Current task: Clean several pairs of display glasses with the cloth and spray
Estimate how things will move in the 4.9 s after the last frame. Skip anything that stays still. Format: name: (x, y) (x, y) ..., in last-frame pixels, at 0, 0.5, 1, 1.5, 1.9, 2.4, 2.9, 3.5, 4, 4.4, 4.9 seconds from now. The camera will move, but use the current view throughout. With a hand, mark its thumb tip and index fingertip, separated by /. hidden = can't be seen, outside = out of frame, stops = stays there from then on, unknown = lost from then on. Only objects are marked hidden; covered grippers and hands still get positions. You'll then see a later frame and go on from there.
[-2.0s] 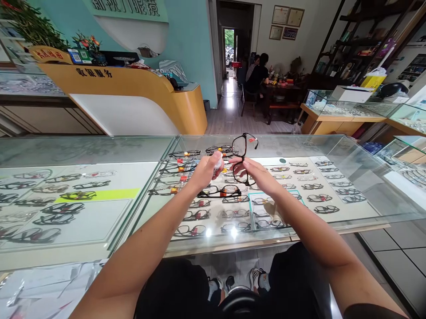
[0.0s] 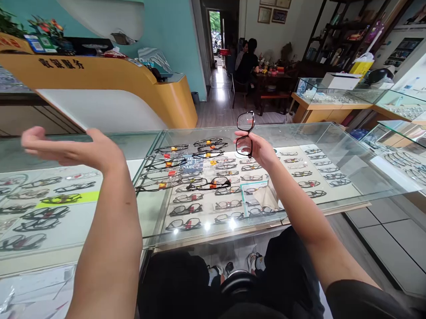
dark-framed glasses: (246, 134) (256, 128) (255, 128) (265, 122) (234, 146) (231, 148) (229, 151) stops
beige cleaning cloth: (266, 197) (266, 197) (264, 194) (237, 164) (217, 144) (216, 139) (220, 140) (219, 147) (219, 147) (219, 151) (218, 152)
right hand: (248, 133)/(236, 134) (256, 126)/(244, 128) (255, 126)/(243, 128) (267, 119)/(254, 122) (235, 144)/(224, 150) (231, 147)/(221, 154) (226, 152)/(220, 163) (227, 153)/(219, 166) stops

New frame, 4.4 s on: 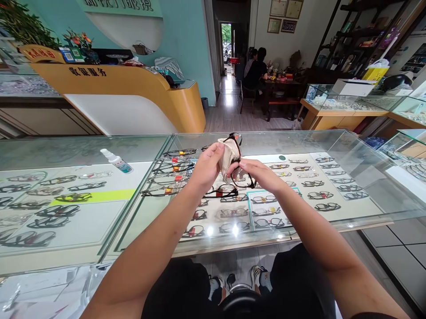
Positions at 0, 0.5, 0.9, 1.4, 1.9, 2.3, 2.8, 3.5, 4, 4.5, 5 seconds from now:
beige cleaning cloth: (228, 157) (227, 158) (227, 158) (227, 158) (226, 158) (226, 159) (228, 155) (228, 164) (228, 170) (226, 163) (226, 163)
left hand: (228, 143)/(231, 151) (240, 158)/(237, 152) (239, 156)/(232, 155) (240, 162)/(232, 155) (239, 156)/(230, 155) (229, 146)/(230, 153) (240, 160)/(238, 149) (231, 149)/(233, 155) (229, 147)/(230, 153) (232, 150)/(231, 148) (240, 159)/(234, 151)
right hand: (238, 163)/(228, 175) (238, 163)/(228, 176) (234, 169)/(229, 182) (236, 167)/(232, 182) (234, 170)/(229, 182) (234, 166)/(228, 180) (240, 160)/(235, 176) (237, 165)/(237, 163) (235, 170)/(242, 180) (235, 166)/(234, 171) (237, 165)/(233, 172)

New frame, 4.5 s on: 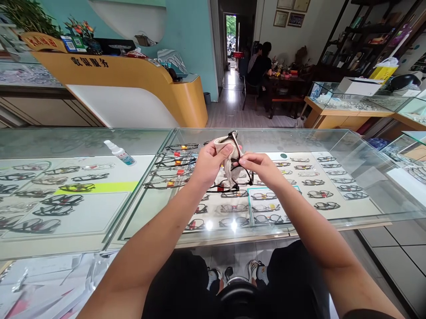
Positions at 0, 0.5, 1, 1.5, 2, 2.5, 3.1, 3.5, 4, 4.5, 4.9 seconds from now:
dark-framed glasses: (238, 160) (239, 161) (240, 159) (240, 158) (239, 164) (231, 181) (230, 180) (230, 180) (235, 160) (247, 153) (246, 153)
beige cleaning cloth: (229, 158) (229, 158) (229, 155) (227, 156) (205, 176) (192, 186) (195, 189) (198, 189) (214, 178) (240, 179) (239, 177)
left hand: (235, 145)/(234, 144) (243, 155)/(237, 146) (239, 152)/(238, 143) (222, 132)/(232, 142) (222, 151)/(216, 163) (216, 171)/(200, 173) (220, 182)/(203, 180) (221, 180)/(204, 181) (230, 171)/(227, 177) (248, 171)/(248, 169) (248, 162)/(247, 164)
right hand: (238, 161)/(236, 167) (239, 160)/(235, 168) (242, 158)/(237, 166) (243, 156)/(237, 164) (244, 168)/(241, 169) (242, 180)/(236, 185) (243, 179)/(235, 184) (243, 178)/(235, 183) (244, 168)/(237, 163) (246, 153)/(245, 157) (247, 154)/(247, 161)

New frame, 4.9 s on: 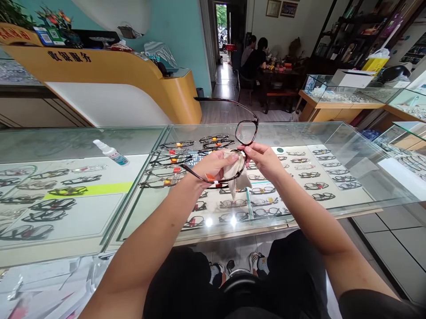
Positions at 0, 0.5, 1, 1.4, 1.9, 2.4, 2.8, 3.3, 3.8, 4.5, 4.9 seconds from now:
dark-framed glasses: (242, 148) (240, 147) (245, 145) (244, 145) (241, 147) (241, 147) (241, 146) (242, 146) (263, 130) (245, 151) (243, 153)
beige cleaning cloth: (236, 172) (236, 174) (239, 171) (240, 171) (235, 176) (235, 177) (237, 174) (236, 172) (232, 161) (211, 172) (216, 177)
left hand: (245, 156)/(244, 159) (246, 152)/(244, 159) (247, 159)/(247, 156) (248, 161)/(247, 158) (247, 154)/(243, 150) (247, 153)/(243, 149) (247, 153)/(242, 147) (247, 152)/(244, 152) (232, 141)/(234, 146) (225, 146)/(229, 158) (230, 155)/(232, 169)
right hand: (244, 149)/(244, 156) (243, 146)/(241, 153) (249, 141)/(246, 148) (248, 142)/(246, 150) (244, 146)/(245, 154) (245, 145)/(244, 153) (244, 145)/(243, 152) (245, 145)/(242, 151) (266, 131)/(262, 135) (252, 148)/(242, 150) (251, 151)/(241, 153)

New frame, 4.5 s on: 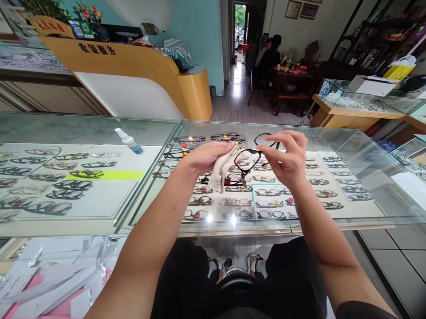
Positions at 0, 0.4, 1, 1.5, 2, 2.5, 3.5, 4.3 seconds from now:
dark-framed glasses: (258, 151) (255, 153) (260, 143) (264, 143) (263, 145) (262, 146) (264, 145) (262, 148)
beige cleaning cloth: (223, 168) (228, 174) (239, 166) (243, 167) (245, 167) (248, 168) (255, 172) (254, 172)
left hand: (240, 144)/(241, 156) (244, 153)/(244, 167) (254, 153)/(251, 162) (253, 146)/(244, 154) (254, 148)/(243, 157) (257, 149)/(244, 156) (272, 165)/(264, 159) (262, 152)/(259, 161)
right hand: (265, 148)/(255, 149) (264, 151)/(253, 152) (266, 143)/(263, 149) (268, 142)/(265, 147) (266, 143)/(265, 150) (265, 146)/(264, 152) (269, 141)/(263, 148) (261, 150)/(261, 156)

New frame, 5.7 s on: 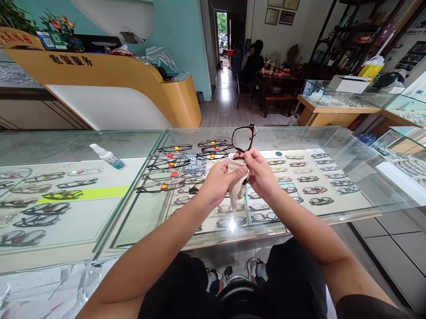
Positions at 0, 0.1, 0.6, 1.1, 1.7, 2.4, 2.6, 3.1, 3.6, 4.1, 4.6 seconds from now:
dark-framed glasses: (242, 153) (242, 154) (244, 155) (243, 154) (243, 152) (244, 154) (244, 154) (245, 151) (253, 145) (276, 129) (277, 130)
beige cleaning cloth: (237, 180) (237, 180) (239, 178) (235, 176) (233, 175) (232, 174) (234, 178) (235, 175) (233, 179) (256, 209) (256, 215)
left hand: (252, 168)/(244, 167) (251, 166)/(244, 167) (244, 158)/(244, 166) (251, 165)/(244, 161) (249, 163)/(243, 160) (247, 161)/(242, 159) (240, 154)/(242, 162) (253, 171)/(246, 163) (234, 152)/(236, 165) (265, 181)/(262, 182) (259, 184)/(260, 164)
right hand: (245, 152)/(246, 160) (244, 154)/(244, 161) (244, 157)/(248, 161) (243, 155)/(246, 160) (244, 152)/(245, 159) (242, 156)/(243, 161) (244, 155)/(243, 160) (249, 149)/(245, 155) (259, 142)/(257, 147) (280, 130)/(279, 136) (281, 130)/(279, 136)

